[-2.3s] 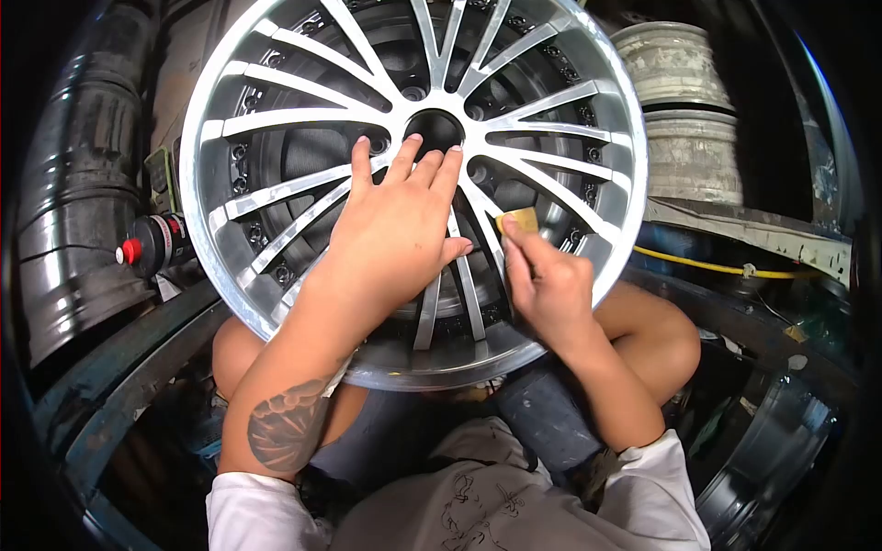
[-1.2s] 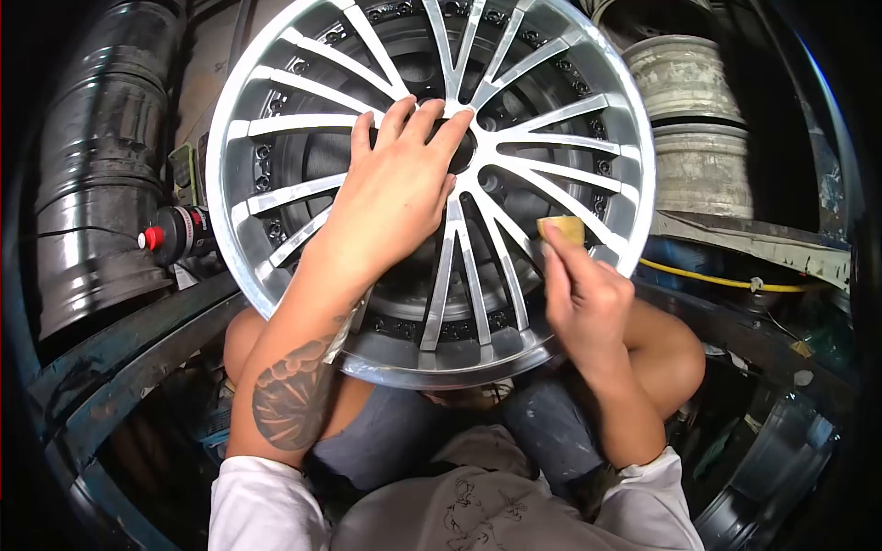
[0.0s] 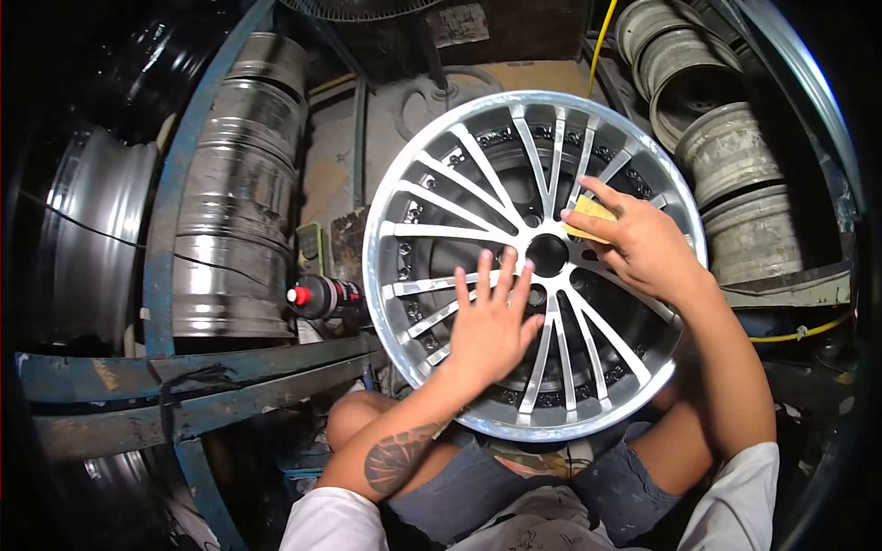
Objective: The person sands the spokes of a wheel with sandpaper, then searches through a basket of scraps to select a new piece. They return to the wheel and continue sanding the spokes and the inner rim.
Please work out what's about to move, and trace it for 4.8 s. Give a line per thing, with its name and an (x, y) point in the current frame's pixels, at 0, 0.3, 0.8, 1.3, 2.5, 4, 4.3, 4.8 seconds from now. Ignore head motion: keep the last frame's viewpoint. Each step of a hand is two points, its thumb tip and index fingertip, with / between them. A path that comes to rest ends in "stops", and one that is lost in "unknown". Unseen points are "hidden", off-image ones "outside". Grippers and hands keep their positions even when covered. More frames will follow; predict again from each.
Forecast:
silver multi-spoke wheel: (544, 256) (544, 256) (544, 256) (540, 253) (527, 215) (538, 232) stops
yellow-backed grey sandpaper piece: (593, 218) (583, 220) (620, 216) (617, 189) (607, 261) (637, 335) (635, 351) (643, 359)
left hand: (540, 318)/(526, 263) (584, 364)/(569, 298) (535, 363)/(542, 341) (508, 415)/(458, 407) (384, 250)/(359, 224) (505, 271)/(497, 251) (594, 345)/(584, 325) (603, 377)/(610, 338)
right hand: (602, 247)/(574, 218) (578, 235)/(576, 213) (617, 231)/(600, 193) (613, 206)/(624, 215) (605, 285)/(621, 276) (640, 474)/(646, 444) (659, 474)/(662, 440) (688, 429)/(697, 399)

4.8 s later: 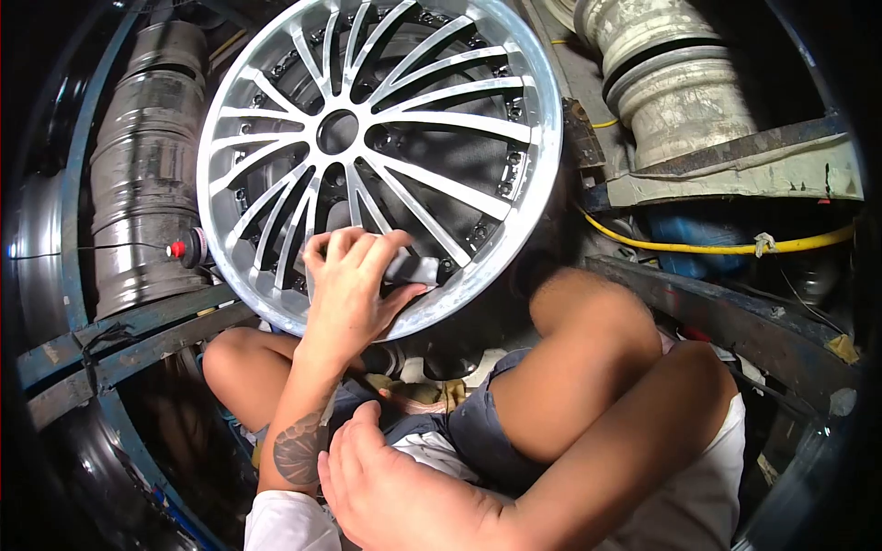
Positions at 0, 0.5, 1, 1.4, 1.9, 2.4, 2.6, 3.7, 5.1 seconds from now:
silver multi-spoke wheel: (343, 135) (343, 135) (343, 135) (343, 135) (343, 135) (343, 135) (343, 135) (355, 122) (340, 131)
yellow-backed grey sandpaper piece: (411, 266) hidden hidden hidden hidden hidden hidden (370, 164) hidden
left hand: (419, 292)/(405, 241) (353, 251)/(321, 223) (414, 230)/(388, 164) (410, 240)/(384, 176) (435, 244)/(409, 176) (432, 253)/(406, 192) (350, 268)/(330, 216) (246, 255)/(206, 226) unknown
right hand: (267, 388)/(370, 342) (348, 464)/(319, 434) (427, 465)/(404, 450) (351, 435)/(335, 443) (350, 442)/(328, 435) (364, 457)/(348, 426) (357, 262)/(345, 220) (390, 153)/(449, 147) unknown

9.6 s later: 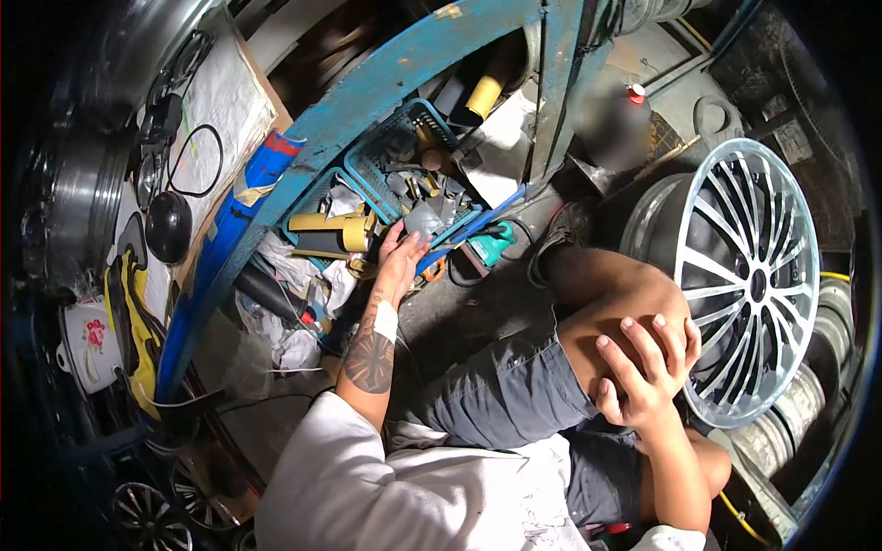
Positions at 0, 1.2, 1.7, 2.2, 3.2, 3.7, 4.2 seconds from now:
grey sandpaper square: (422, 220) (606, 382) (705, 443) (770, 386) (757, 362) (752, 309) (724, 297)
left hand: (416, 233)/(411, 219) (608, 345)/(618, 346) (699, 446)/(708, 434) (713, 175)/(710, 149) (746, 200)/(732, 176) (702, 343)/(723, 292) (687, 324)/(694, 294)
right hand: (605, 379)/(606, 343) (646, 435)/(663, 387) (700, 468)/(696, 439) (765, 383)/(763, 384) (750, 358)/(747, 356) (747, 323)/(756, 306) (723, 325)/(726, 299)

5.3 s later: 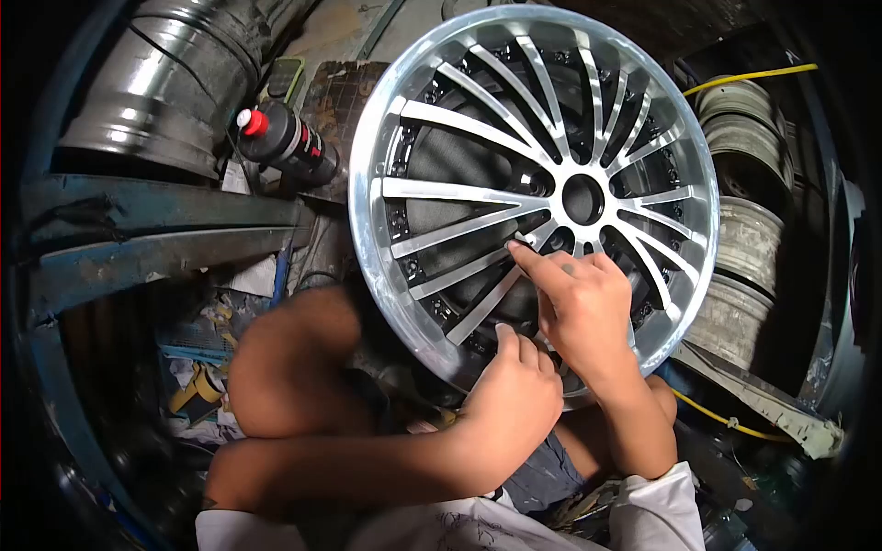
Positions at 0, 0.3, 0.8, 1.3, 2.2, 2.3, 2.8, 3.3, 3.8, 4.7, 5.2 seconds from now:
grey sandpaper square: (517, 247) (524, 256) (541, 266) (531, 264) (515, 259) (527, 273) (574, 286) (602, 308) (548, 339) (682, 260) (492, 326)
right hand: (549, 289)/(516, 250) (549, 298)/(521, 259) (560, 298)/(544, 266) unknown

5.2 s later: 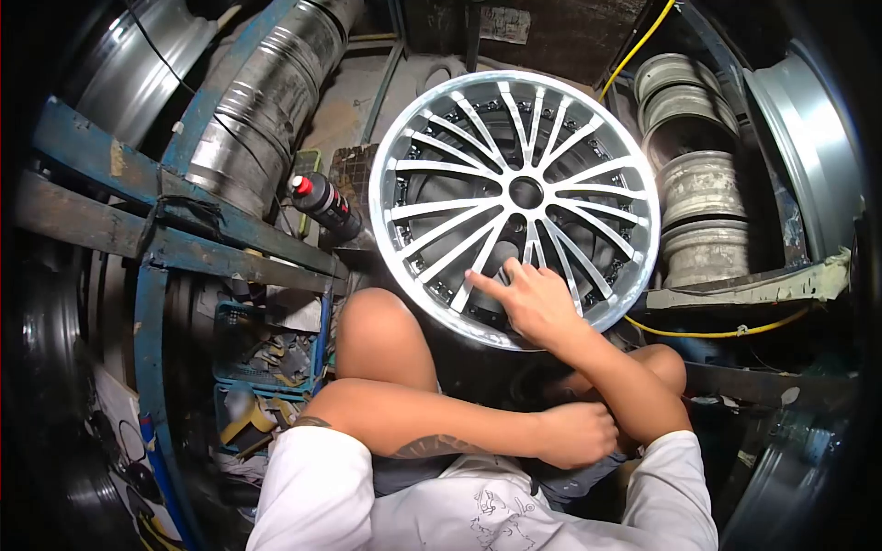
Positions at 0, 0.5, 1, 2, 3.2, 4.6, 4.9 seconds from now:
grey sandpaper square: (475, 281) hidden hidden hidden hidden (520, 315) (516, 311)
left hand: (586, 454)/(596, 438) (616, 450)/(614, 439) (569, 433)/(569, 417) (526, 318)/(563, 236) (508, 311)/(552, 251) (489, 223)/(476, 174) (491, 223)/(475, 174)
right hand: (513, 298)/(473, 275) (499, 312)/(475, 290) (602, 287)/(586, 257) (633, 284)/(627, 267) (595, 293)/(592, 271) (539, 321)/(517, 306) (536, 319)/(515, 305)

